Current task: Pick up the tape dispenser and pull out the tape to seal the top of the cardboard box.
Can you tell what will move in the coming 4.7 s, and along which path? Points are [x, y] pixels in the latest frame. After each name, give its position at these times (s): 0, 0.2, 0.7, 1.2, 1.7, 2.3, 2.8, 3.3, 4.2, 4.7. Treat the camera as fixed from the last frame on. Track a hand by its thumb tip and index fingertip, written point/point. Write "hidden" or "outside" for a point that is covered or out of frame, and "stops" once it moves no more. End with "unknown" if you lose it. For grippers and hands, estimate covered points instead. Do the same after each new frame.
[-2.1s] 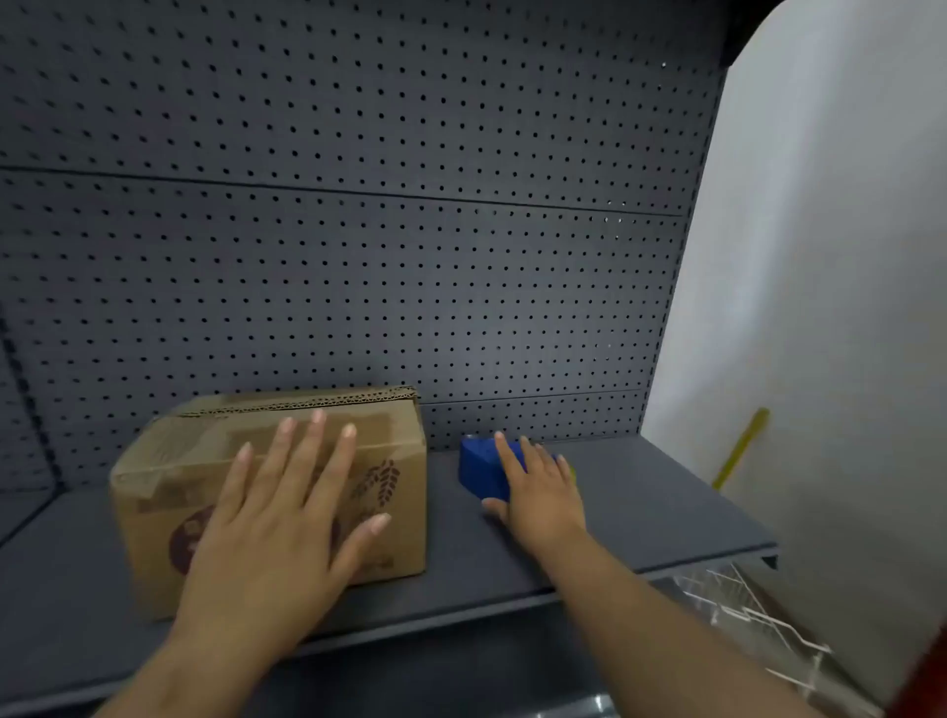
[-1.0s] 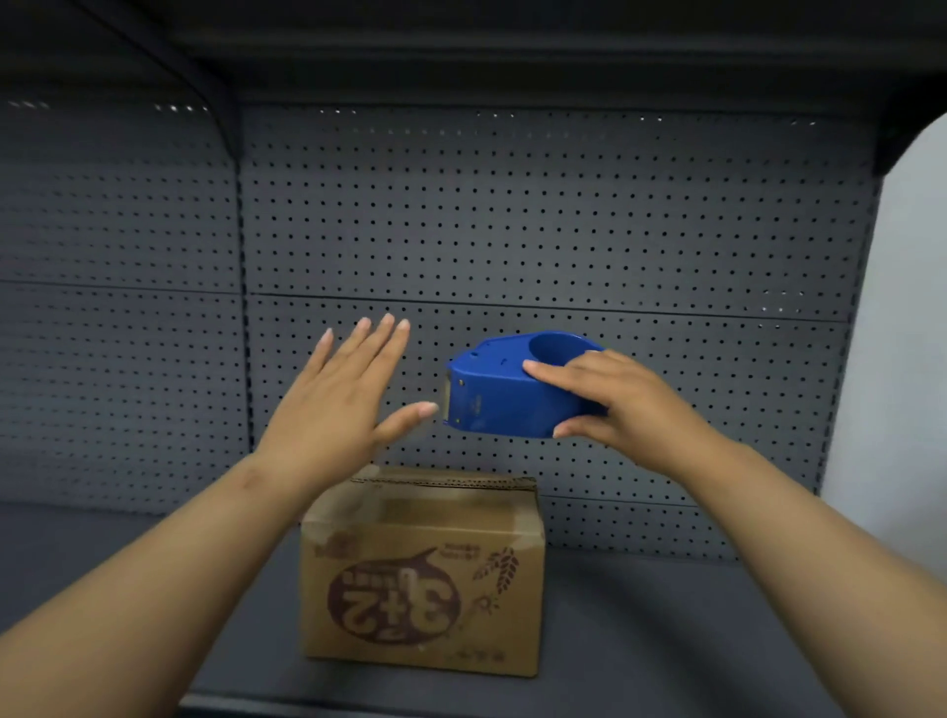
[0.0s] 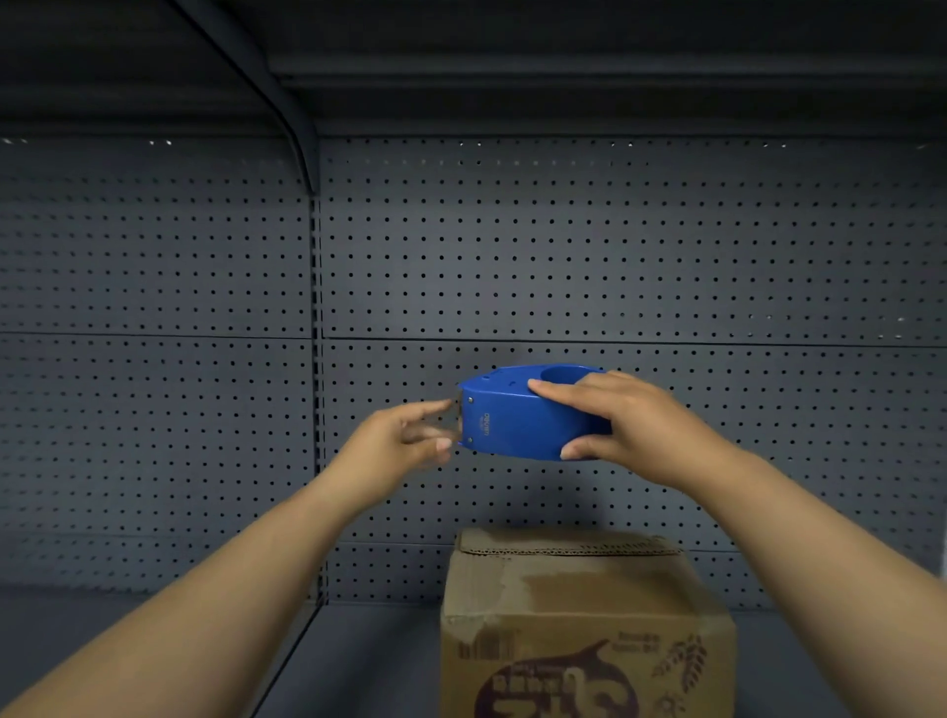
blue tape dispenser: [533, 413] [528, 432] [580, 470] [682, 494] [673, 513] [676, 520] [682, 521] [686, 519] [753, 520] [813, 542]
left hand: [449, 441]/[456, 401] [423, 425]/[429, 433] [447, 455]/[445, 470] [452, 538]/[432, 546] [454, 565]/[447, 572] [464, 550]/[479, 601] [524, 489]/[507, 482] [572, 551]/[550, 521] [566, 545]/[548, 524] [562, 546]/[547, 525]
right hand: [557, 444]/[529, 372] [551, 460]/[520, 387] [604, 495]/[567, 428] [703, 516]/[650, 466] [688, 531]/[639, 482] [690, 537]/[640, 487] [699, 535]/[646, 486] [653, 469]/[633, 484] [761, 543]/[707, 497] [831, 563]/[773, 523]

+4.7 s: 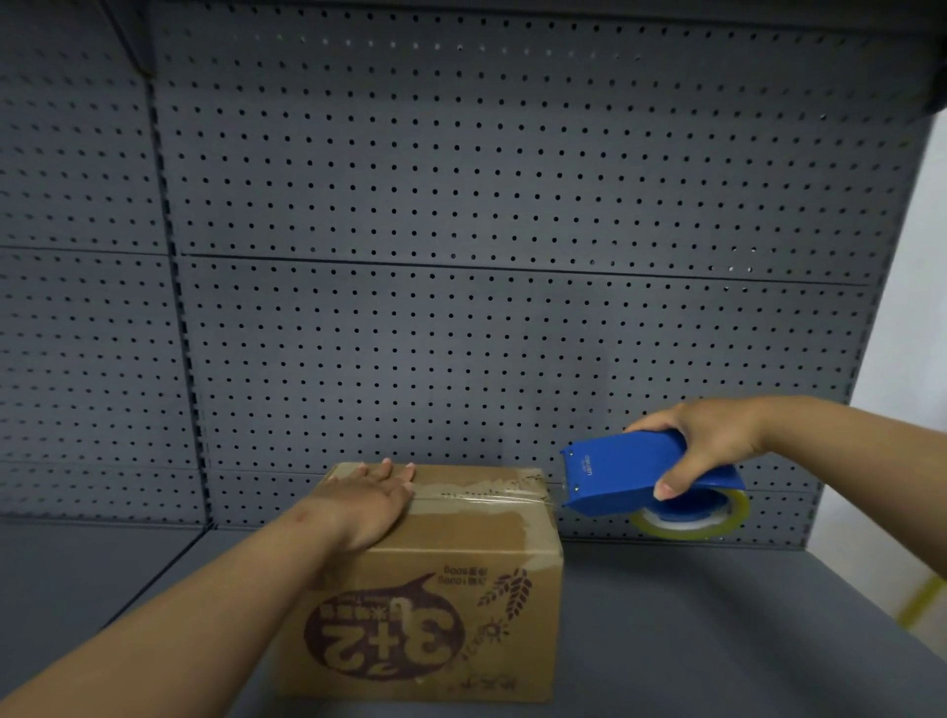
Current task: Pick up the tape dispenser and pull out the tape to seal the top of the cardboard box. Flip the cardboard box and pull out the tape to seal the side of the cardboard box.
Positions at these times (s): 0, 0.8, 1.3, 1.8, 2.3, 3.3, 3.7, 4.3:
blue tape dispenser: [651, 478] [650, 502] [636, 502] [615, 421] [461, 396] [210, 391] [202, 401] [208, 403]
brown printed cardboard box: [423, 585] [423, 585] [423, 585] [413, 596] [313, 583] [276, 576] stops
left hand: [412, 478]/[413, 457] [561, 508]/[551, 474] [556, 509]/[553, 477] [561, 568]/[561, 546] [260, 578]/[313, 557] [161, 358]/[216, 370] [147, 343]/[239, 374] [171, 361]/[209, 376]
right hand: [660, 498]/[622, 459] [631, 517]/[609, 483] [626, 533]/[615, 469] [600, 453]/[593, 379] [468, 444]/[454, 352] [209, 440]/[213, 330] [202, 454]/[204, 340] [205, 459]/[211, 341]

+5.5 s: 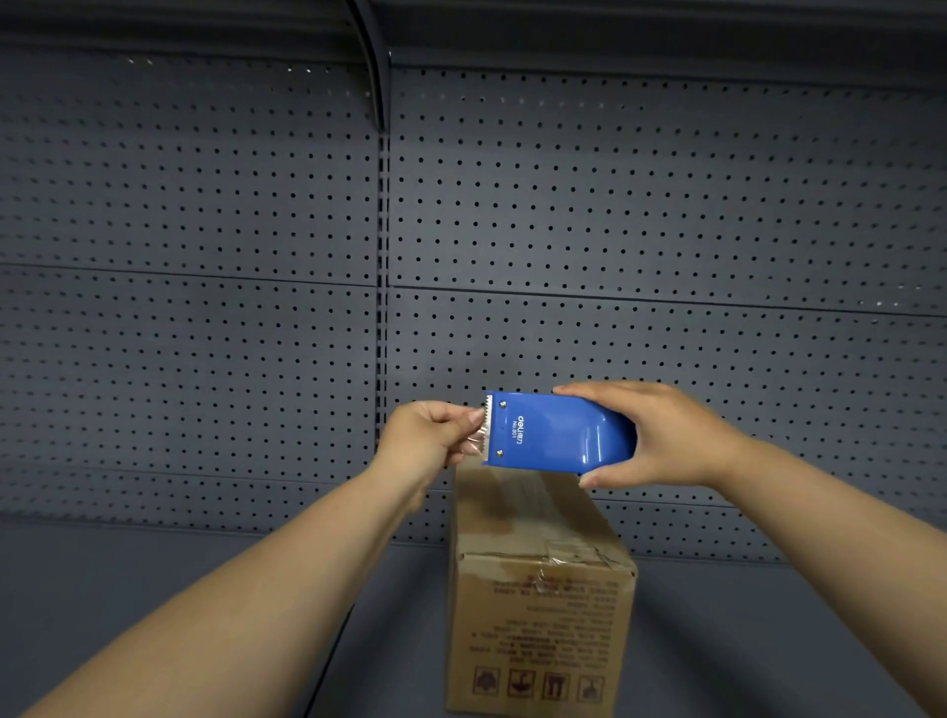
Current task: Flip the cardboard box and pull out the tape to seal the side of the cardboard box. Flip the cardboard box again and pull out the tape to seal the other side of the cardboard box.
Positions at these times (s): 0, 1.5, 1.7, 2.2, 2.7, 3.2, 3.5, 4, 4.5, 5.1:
blue tape dispenser: [565, 434] [754, 539] [752, 544] [735, 551] [740, 559] [747, 560] [764, 573] [722, 591] [724, 530] [747, 450]
brown printed cardboard box: [539, 589] [539, 589] [539, 589] [539, 589] [539, 589] [539, 589] [539, 589] [539, 589] [537, 584] [608, 613]
left hand: [475, 411]/[486, 418] [472, 513]/[470, 536] [474, 525]/[471, 546] [465, 545]/[451, 572] [431, 515]/[432, 527] [636, 575]/[625, 519] [629, 574]/[618, 521] [632, 570]/[619, 527] [666, 532]/[597, 525] [644, 607]/[631, 538]
right hand: [583, 483]/[551, 386] [783, 601]/[729, 498] [780, 605]/[728, 508] [760, 604]/[709, 514] [764, 612]/[716, 521] [773, 609]/[717, 519] [791, 619]/[733, 532] [756, 631]/[700, 554] [730, 569]/[708, 489] [749, 486]/[743, 416]

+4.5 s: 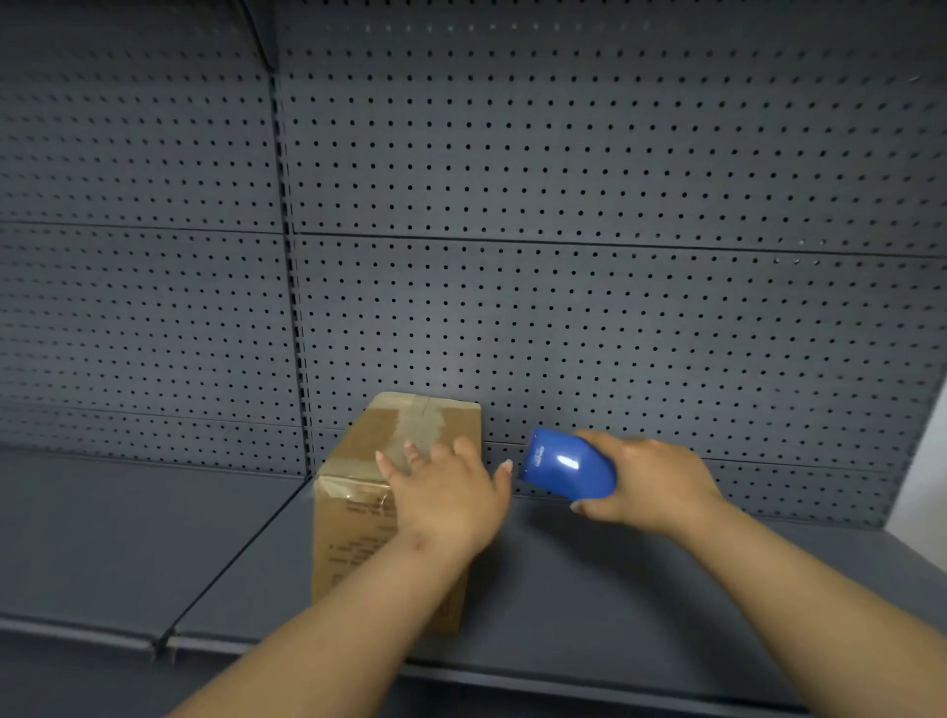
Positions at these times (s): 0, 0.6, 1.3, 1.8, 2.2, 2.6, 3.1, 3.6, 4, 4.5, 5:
blue tape dispenser: [574, 466] [590, 387] [503, 388] [448, 370] [429, 375] [433, 377] [450, 400] [522, 452] [521, 473] [509, 471] [512, 476]
brown printed cardboard box: [400, 511] [440, 534] [382, 507] [402, 497] [392, 515] stops
left hand: [503, 464]/[454, 458] [448, 526]/[465, 468] [337, 422]/[314, 442] [371, 427]/[375, 402] [361, 331]/[400, 347] [380, 365]/[377, 372] [374, 378]/[366, 402] [299, 438]/[285, 467] [305, 462]/[294, 488] [305, 483]/[300, 499] [300, 478]/[258, 526]
right hand: [570, 501]/[570, 428] [582, 422]/[595, 355] [501, 429]/[500, 343] [445, 412]/[449, 325] [430, 417]/[428, 329] [435, 427]/[433, 323] [460, 452]/[443, 351] [534, 506]/[511, 409] [536, 524]/[509, 433] [523, 519]/[497, 428] [520, 525]/[500, 433]

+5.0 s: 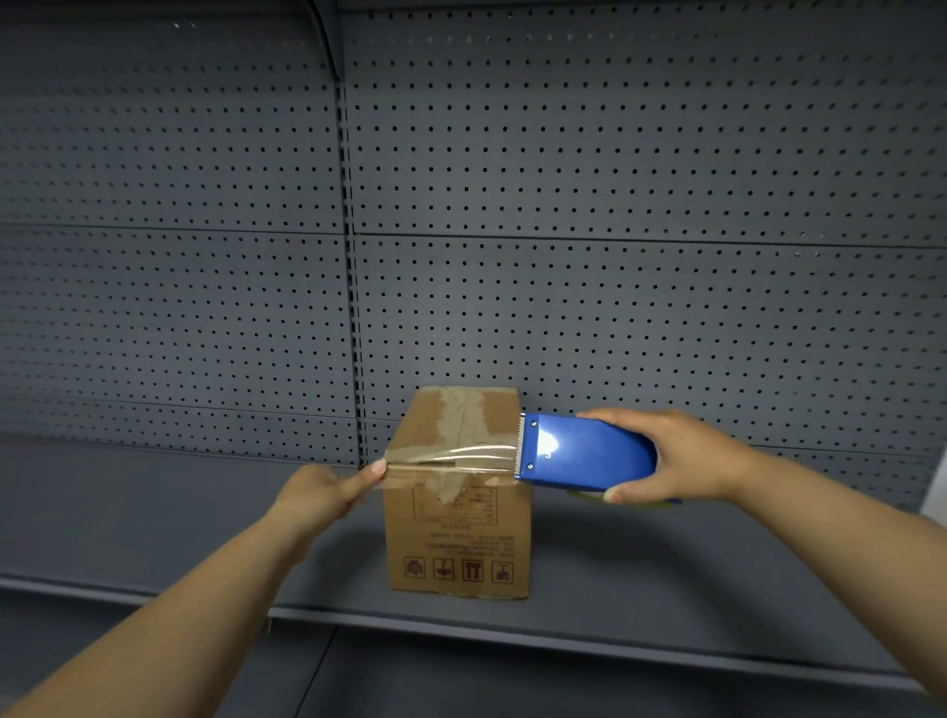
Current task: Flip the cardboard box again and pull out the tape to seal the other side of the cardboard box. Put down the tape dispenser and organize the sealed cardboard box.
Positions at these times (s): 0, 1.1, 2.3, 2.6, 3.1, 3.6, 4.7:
blue tape dispenser: [590, 454] [600, 465] [613, 474] [633, 479] [658, 494] [630, 503] [630, 503]
brown printed cardboard box: [459, 494] [459, 494] [459, 494] [459, 494] [459, 494] [459, 494] [419, 482]
left hand: [385, 460]/[354, 503] [488, 458]/[504, 424] [496, 458]/[510, 429] [500, 456]/[507, 432] [517, 450]/[510, 434] [511, 453]/[510, 429] [334, 414]/[356, 421]
right hand: [604, 498]/[576, 416] [616, 503]/[582, 431] [624, 509]/[596, 451] [631, 506]/[619, 437] [645, 522]/[645, 454] [623, 524]/[621, 466] [496, 429]/[511, 446]

